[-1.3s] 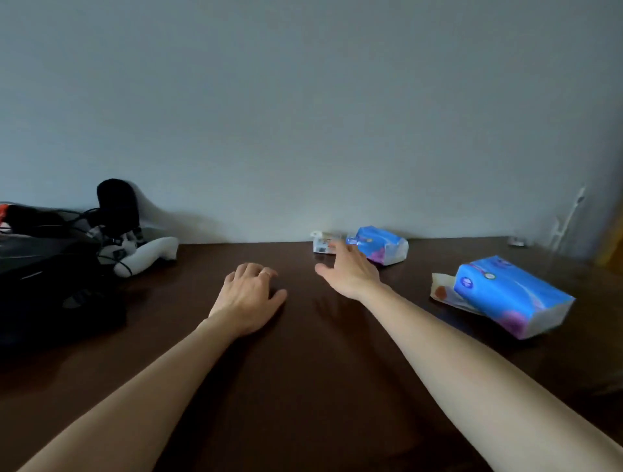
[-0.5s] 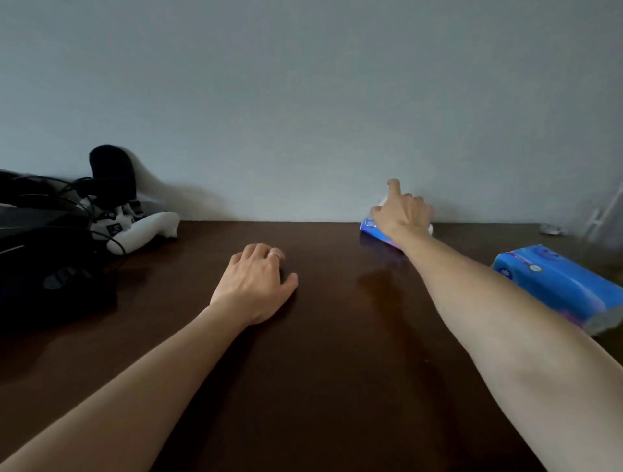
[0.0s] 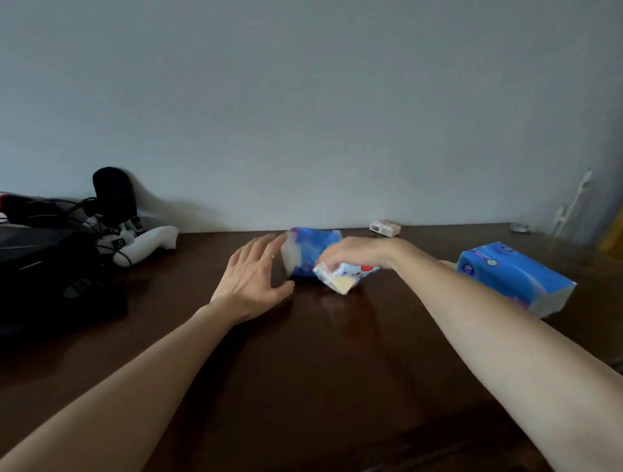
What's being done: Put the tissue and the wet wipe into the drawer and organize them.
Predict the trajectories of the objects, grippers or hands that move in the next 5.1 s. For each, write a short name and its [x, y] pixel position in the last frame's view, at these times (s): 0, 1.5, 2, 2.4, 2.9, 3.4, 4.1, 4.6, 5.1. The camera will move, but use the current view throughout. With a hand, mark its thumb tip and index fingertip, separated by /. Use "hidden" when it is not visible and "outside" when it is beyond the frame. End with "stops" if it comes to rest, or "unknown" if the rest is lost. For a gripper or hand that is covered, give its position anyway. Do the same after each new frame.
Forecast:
crumpled blue soft tissue pack: [310, 251] outside outside outside outside outside outside outside outside
small white pocket tissue pack: [360, 271] outside outside outside outside outside outside hidden hidden
small white pocket tissue pack: [337, 278] outside outside outside hidden hidden hidden hidden hidden
left hand: [294, 283]/[284, 234] outside outside outside outside outside outside outside outside
right hand: [328, 268]/[332, 274] outside outside outside outside outside outside outside outside

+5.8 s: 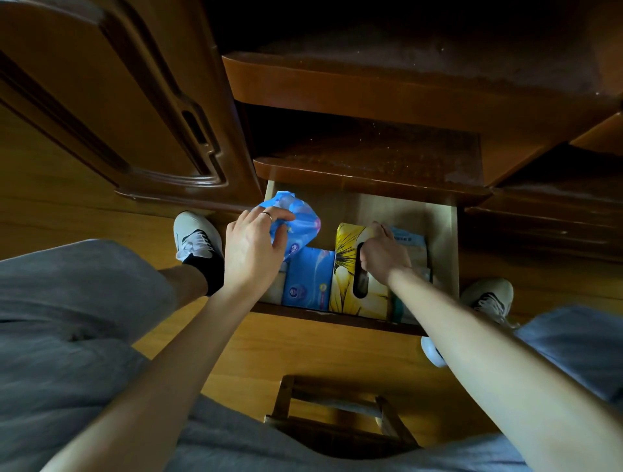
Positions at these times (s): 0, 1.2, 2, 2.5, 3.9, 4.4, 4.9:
crumpled blue soft tissue pack: [294, 222] [291, 219] [293, 222] [295, 224] [297, 223] [243, 205] [251, 205]
small white pocket tissue pack: hidden hidden hidden hidden [375, 255] [280, 250] [276, 252]
left hand: [281, 225]/[289, 218] [281, 223]/[289, 217] [282, 223]/[290, 216] [282, 227]/[291, 221] [282, 222]/[290, 216] [233, 203]/[243, 195] [242, 204]/[252, 198]
right hand: [368, 262]/[369, 269] [361, 263]/[366, 268] [368, 251]/[372, 241] [359, 275]/[370, 272] [379, 253]/[386, 260] [283, 245]/[284, 235] [270, 266]/[272, 259]

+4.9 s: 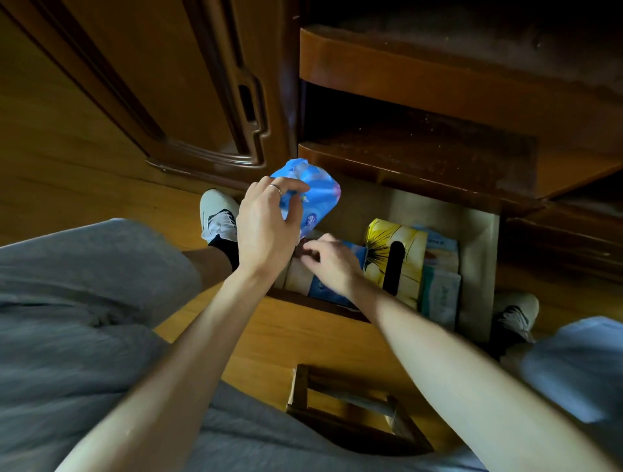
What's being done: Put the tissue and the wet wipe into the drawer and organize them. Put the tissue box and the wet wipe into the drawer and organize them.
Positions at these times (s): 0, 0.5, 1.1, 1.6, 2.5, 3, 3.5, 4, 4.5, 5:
crumpled blue soft tissue pack: [311, 196] [365, 214] [351, 209] [375, 230] [349, 270] [356, 275] stops
left hand: [294, 192]/[304, 187] [344, 240]/[351, 222] [309, 253]/[295, 226] [339, 240]/[325, 225] [334, 270]/[326, 252] [358, 229]/[352, 211] outside outside outside outside
right hand: [303, 256]/[304, 249] [373, 212]/[385, 192] [372, 205]/[379, 191] [397, 228]/[401, 204] [362, 272]/[381, 260] [411, 247]/[417, 259] outside outside outside outside

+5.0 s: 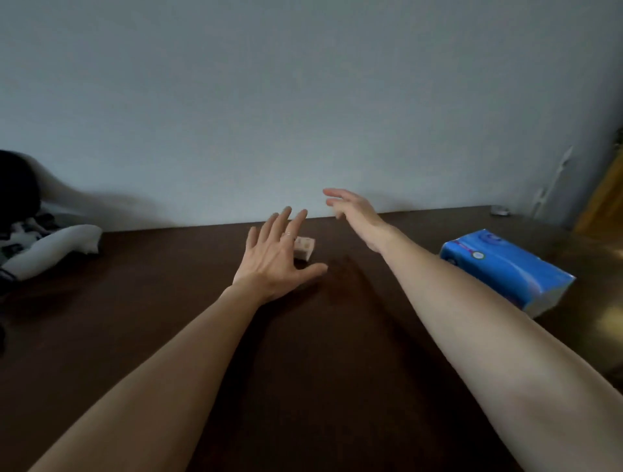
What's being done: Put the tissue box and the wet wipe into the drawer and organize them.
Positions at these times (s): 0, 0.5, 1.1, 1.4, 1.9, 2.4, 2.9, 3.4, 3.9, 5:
small pinkish printed pocket tissue pack: [304, 248] [317, 301] outside hidden outside hidden outside outside outside outside
rectangular blue tissue pack: [508, 271] [506, 291] [409, 446] outside outside outside outside outside outside outside
left hand: [324, 263]/[301, 213] [324, 307]/[311, 280] outside unknown
right hand: [334, 218]/[320, 202] [456, 295]/[484, 248] outside/[452, 391] outside outside outside outside outside outside outside

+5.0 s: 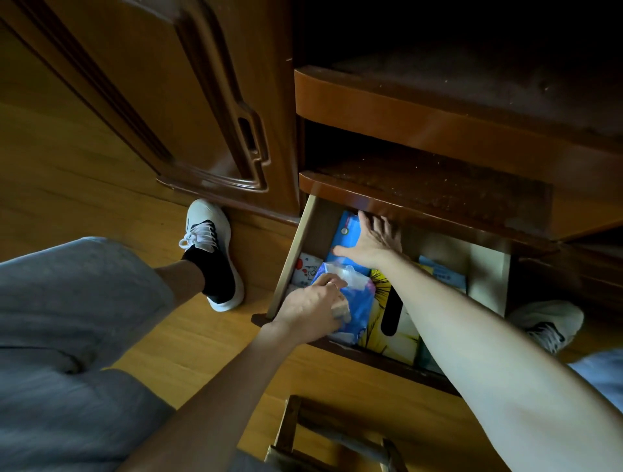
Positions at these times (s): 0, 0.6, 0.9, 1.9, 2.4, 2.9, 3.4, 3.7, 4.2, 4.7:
small pinkish printed pocket tissue pack: [341, 308] [304, 256] [310, 244] [308, 260] [302, 269] hidden hidden hidden hidden hidden
left hand: [345, 318]/[344, 281] [304, 265]/[291, 237] [293, 253]/[287, 241] [292, 271]/[284, 267] [292, 271]/[284, 267] [371, 236]/[358, 222] unknown
right hand: [332, 248]/[363, 209] [314, 251]/[311, 228] [321, 238]/[315, 224] [322, 246]/[319, 235] [308, 255]/[319, 252] [412, 260]/[402, 249] unknown

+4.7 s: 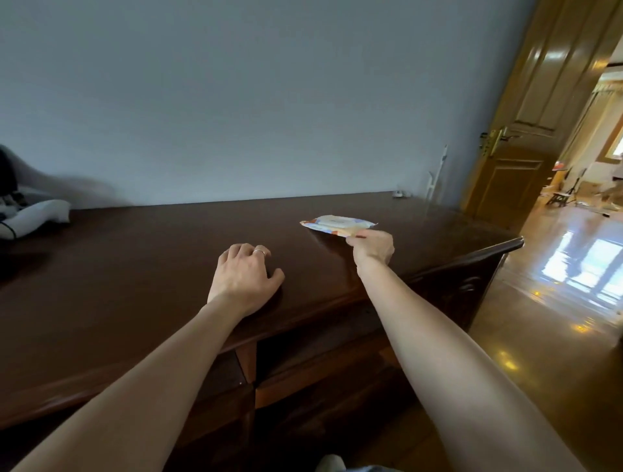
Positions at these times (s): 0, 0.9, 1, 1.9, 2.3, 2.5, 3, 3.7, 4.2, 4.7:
cream and orange wet wipe pack: [338, 226] [287, 259] [291, 269] outside outside outside outside outside outside outside
left hand: [280, 265]/[266, 251] [284, 271]/[271, 225] [286, 273]/[280, 249] outside outside outside outside outside outside outside
right hand: [347, 240]/[354, 233] [293, 268]/[300, 258] [302, 272]/[304, 266] outside outside outside outside outside outside outside

